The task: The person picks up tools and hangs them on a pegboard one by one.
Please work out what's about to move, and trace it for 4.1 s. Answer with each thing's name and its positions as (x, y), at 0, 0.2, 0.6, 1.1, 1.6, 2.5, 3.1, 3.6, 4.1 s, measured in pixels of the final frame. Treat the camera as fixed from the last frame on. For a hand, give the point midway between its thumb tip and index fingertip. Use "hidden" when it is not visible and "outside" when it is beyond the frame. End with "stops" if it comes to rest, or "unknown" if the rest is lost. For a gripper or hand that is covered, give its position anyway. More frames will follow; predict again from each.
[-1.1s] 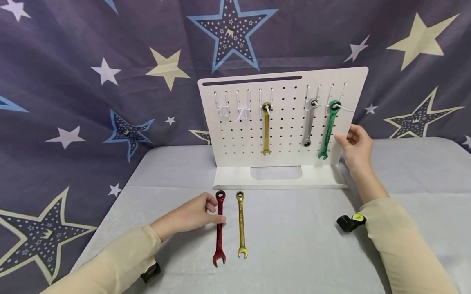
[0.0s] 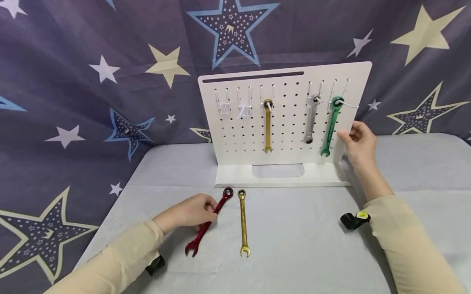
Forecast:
red wrench: (209, 222) (209, 221) (207, 219) (215, 208) (226, 185) (233, 154) (238, 145) (239, 139) (242, 135)
left hand: (213, 215) (212, 214) (213, 212) (220, 197) (228, 176) (234, 148) (238, 139) (239, 132) (241, 128)

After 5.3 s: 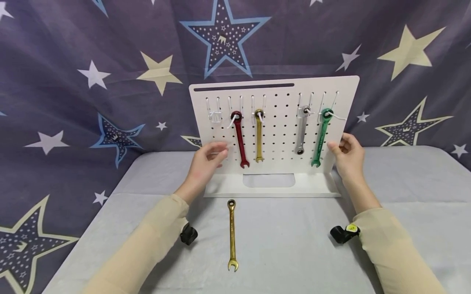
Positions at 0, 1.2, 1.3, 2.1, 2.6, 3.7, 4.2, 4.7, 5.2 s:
gold wrench: (232, 234) (232, 234) (232, 234) (223, 234) (219, 231) (211, 199) (208, 176) (204, 152) (208, 146)
left hand: (223, 149) (227, 211) (228, 212) (225, 217) (226, 216) (215, 183) (208, 163) (203, 140) (205, 133)

